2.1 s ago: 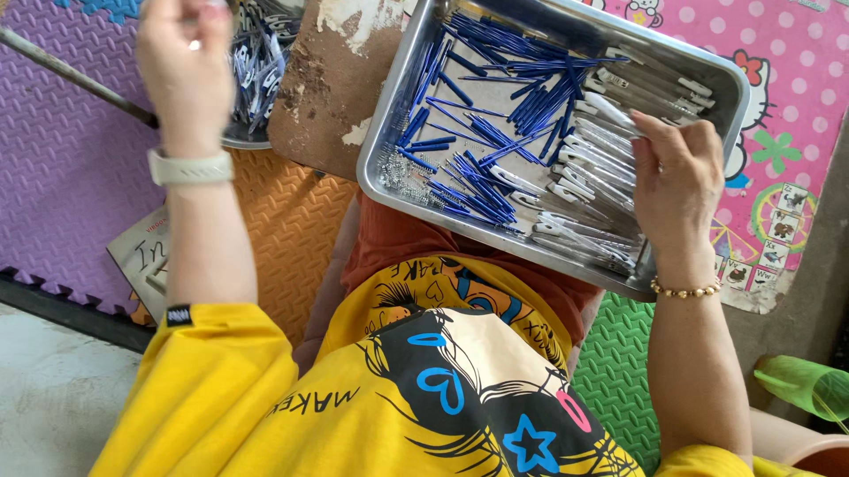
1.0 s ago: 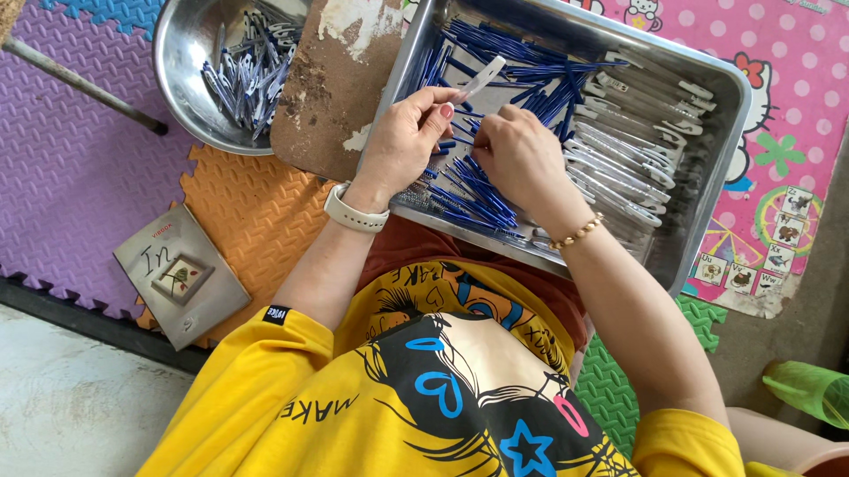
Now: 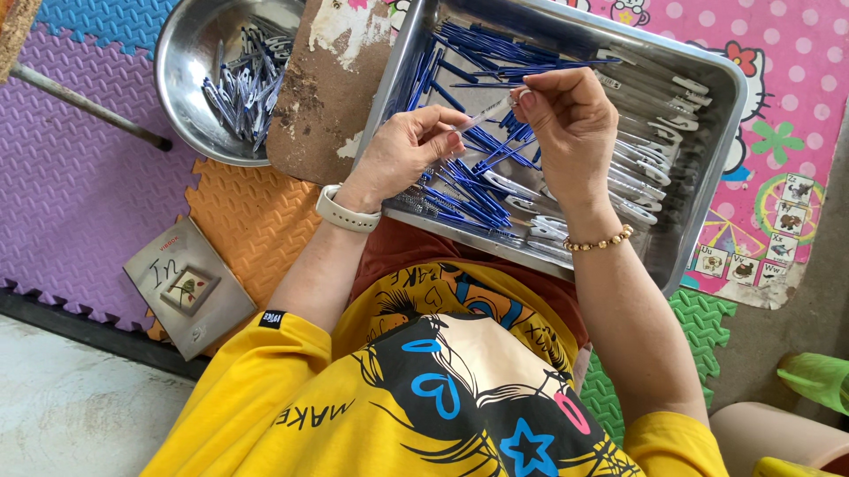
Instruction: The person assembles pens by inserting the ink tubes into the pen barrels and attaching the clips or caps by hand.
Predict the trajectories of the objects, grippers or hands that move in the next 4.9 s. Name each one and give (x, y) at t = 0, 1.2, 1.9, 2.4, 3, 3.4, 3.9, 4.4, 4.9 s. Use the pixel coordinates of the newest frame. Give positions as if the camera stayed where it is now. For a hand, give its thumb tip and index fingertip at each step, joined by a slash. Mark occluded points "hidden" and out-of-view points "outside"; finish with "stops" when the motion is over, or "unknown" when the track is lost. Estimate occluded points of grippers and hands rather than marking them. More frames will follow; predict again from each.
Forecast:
clear pen barrel with white clip: (475, 119) (459, 109) (464, 128) stops
blue ink tube: hidden (490, 153) (574, 77) (492, 110) hidden hidden hidden hidden hidden
short blue pen cap: hidden hidden hidden hidden (546, 148) (538, 115) (538, 99) (542, 90) (525, 98)
left hand: (462, 138)/(472, 124) (456, 131)/(455, 114) (460, 140)/(459, 129) (462, 134)/(458, 123) (460, 132)/(457, 122) (460, 133)/(457, 122) (463, 141)/(460, 131) (463, 141)/(460, 130) (461, 141)/(471, 124)
right hand: (522, 92)/(529, 85) (494, 167)/(492, 157) (583, 70)/(625, 50) (528, 96)/(523, 89) (536, 137)/(562, 132) (538, 112)/(541, 115) (538, 101)/(550, 61) (534, 94)/(554, 77) (540, 86)/(546, 90)

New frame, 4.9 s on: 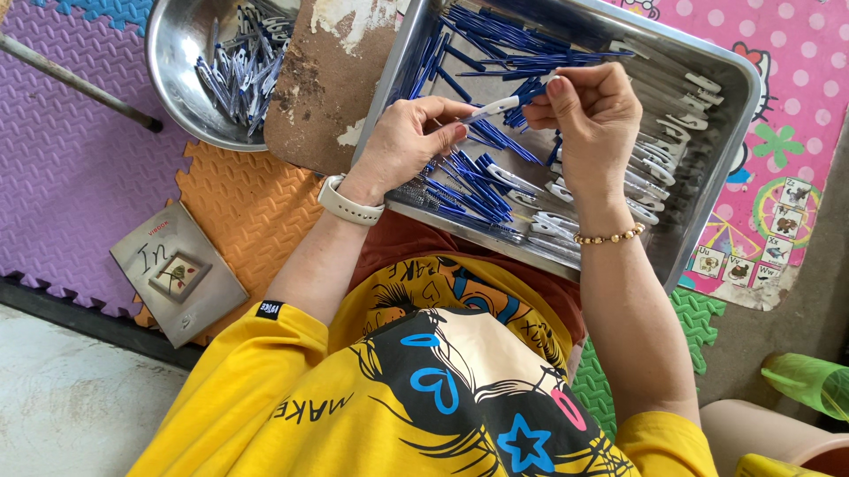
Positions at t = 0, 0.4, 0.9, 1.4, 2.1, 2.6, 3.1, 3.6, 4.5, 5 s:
clear pen barrel with white clip: (472, 115) (472, 117) (478, 118) (479, 121) (491, 129) (479, 123) (479, 128) (488, 134) (480, 132) (487, 132)
short blue pen cap: (536, 90) (530, 94) (518, 102) (515, 101) hidden hidden hidden hidden hidden hidden
left hand: (467, 132)/(478, 115) (465, 132)/(475, 116) (473, 136)/(480, 118) (473, 140)/(479, 126) (475, 144)/(488, 130) (475, 138)/(485, 122) (476, 143)/(486, 130) (475, 150)/(489, 136) (478, 148)/(491, 120) (478, 150)/(492, 122)
right hand: (552, 78)/(557, 83) (542, 82)/(544, 88) (522, 96)/(524, 98) (526, 97)/(521, 96) (535, 86)/(540, 70) (483, 127)/(521, 61) (488, 129)/(515, 75) (540, 87)/(539, 87) (514, 104)/(518, 90) (533, 94)/(525, 93)

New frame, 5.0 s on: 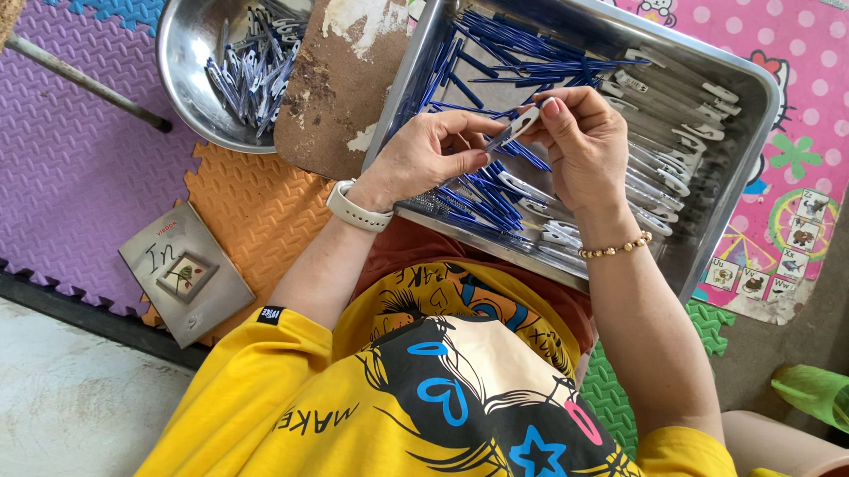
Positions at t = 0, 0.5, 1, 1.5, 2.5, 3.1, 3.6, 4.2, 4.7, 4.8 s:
clear pen barrel with white clip: (500, 140) (496, 149) (494, 153) (493, 151) (490, 150) (490, 142) (481, 148) (346, 68) hidden hidden
clear pen barrel with white clip: (539, 196) (539, 196) (539, 196) (539, 196) (539, 196) (539, 196) (539, 196) (536, 191) (546, 151) (544, 142)
left hand: (490, 159)/(505, 131) (487, 160)/(506, 135) (484, 161)/(506, 142) (481, 157)/(504, 140) (476, 157)/(499, 143) (478, 153)/(500, 134) (483, 151)/(495, 149) (355, 63)/(379, 70) (235, 29)/outside (287, 32)/(292, 7)
right hand: (548, 104)/(540, 102) (551, 105)/(542, 102) (553, 102)/(548, 112) (554, 101)/(541, 103) (550, 108)/(550, 102) (540, 112)/(541, 103) (525, 121)/(535, 103) (514, 188)/(520, 172) (523, 150)/(523, 140) (541, 122)/(550, 95)

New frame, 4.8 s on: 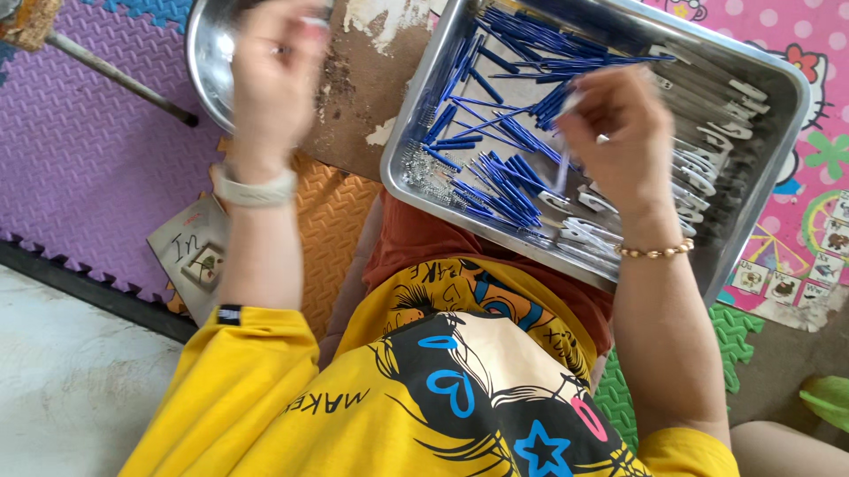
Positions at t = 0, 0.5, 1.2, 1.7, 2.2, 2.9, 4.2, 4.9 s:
clear pen barrel with white clip: (566, 139) (531, 113) (493, 94) (487, 98) (487, 97) (504, 128) (507, 136) (508, 138)
blue ink tube: hidden hidden (522, 139) (518, 171) (492, 192) (603, 134) (630, 127) (582, 129)
left hand: (315, 29)/(320, 4) (515, 137)/(536, 96) (481, 117)/(497, 87) (479, 116)/(493, 89) (483, 116)/(496, 86) (491, 140)/(511, 113) (495, 146)/(513, 126) (494, 145)/(515, 122)
right hand: (564, 119)/(574, 92) (553, 126)/(580, 114) (527, 157)/(526, 137) (510, 183)/(497, 176) (484, 210)/(499, 189) (562, 101)/(578, 89) (669, 86)/(608, 62) (547, 123)/(547, 108)

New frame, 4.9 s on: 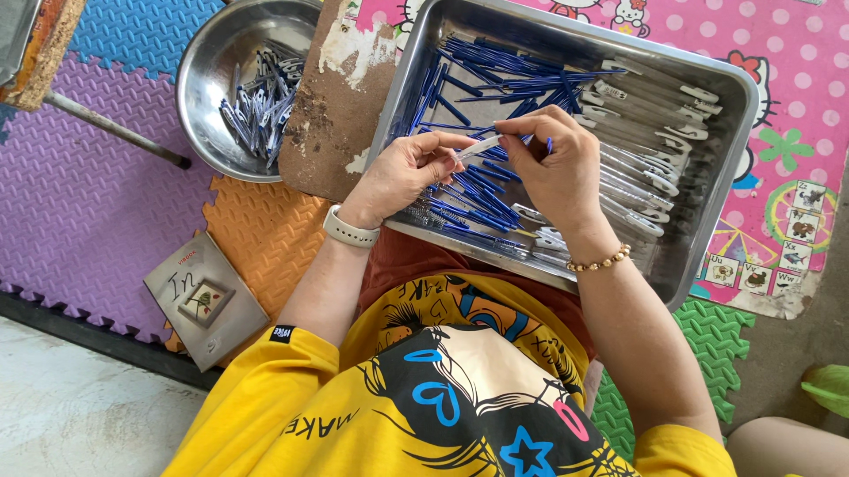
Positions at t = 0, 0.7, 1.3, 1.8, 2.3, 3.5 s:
clear pen barrel with white clip: (464, 154) (466, 161) (462, 152) (453, 138) (457, 141) (463, 148)
blue ink tube: (533, 140) (568, 135) (503, 134) hidden hidden hidden
short blue pen cap: hidden hidden hidden (500, 170) (508, 124) (520, 128)
left hand: (457, 161)/(474, 139) (460, 167)/(480, 151) (455, 163)/(472, 140) (449, 147)/(462, 121) (452, 150)/(466, 123) (455, 156)/(476, 131)
right hand: (502, 138)/(499, 125) (613, 102)/(564, 54) (502, 141)/(513, 72) (497, 182)/(506, 168) (518, 134)/(514, 115) (511, 141)/(510, 119)

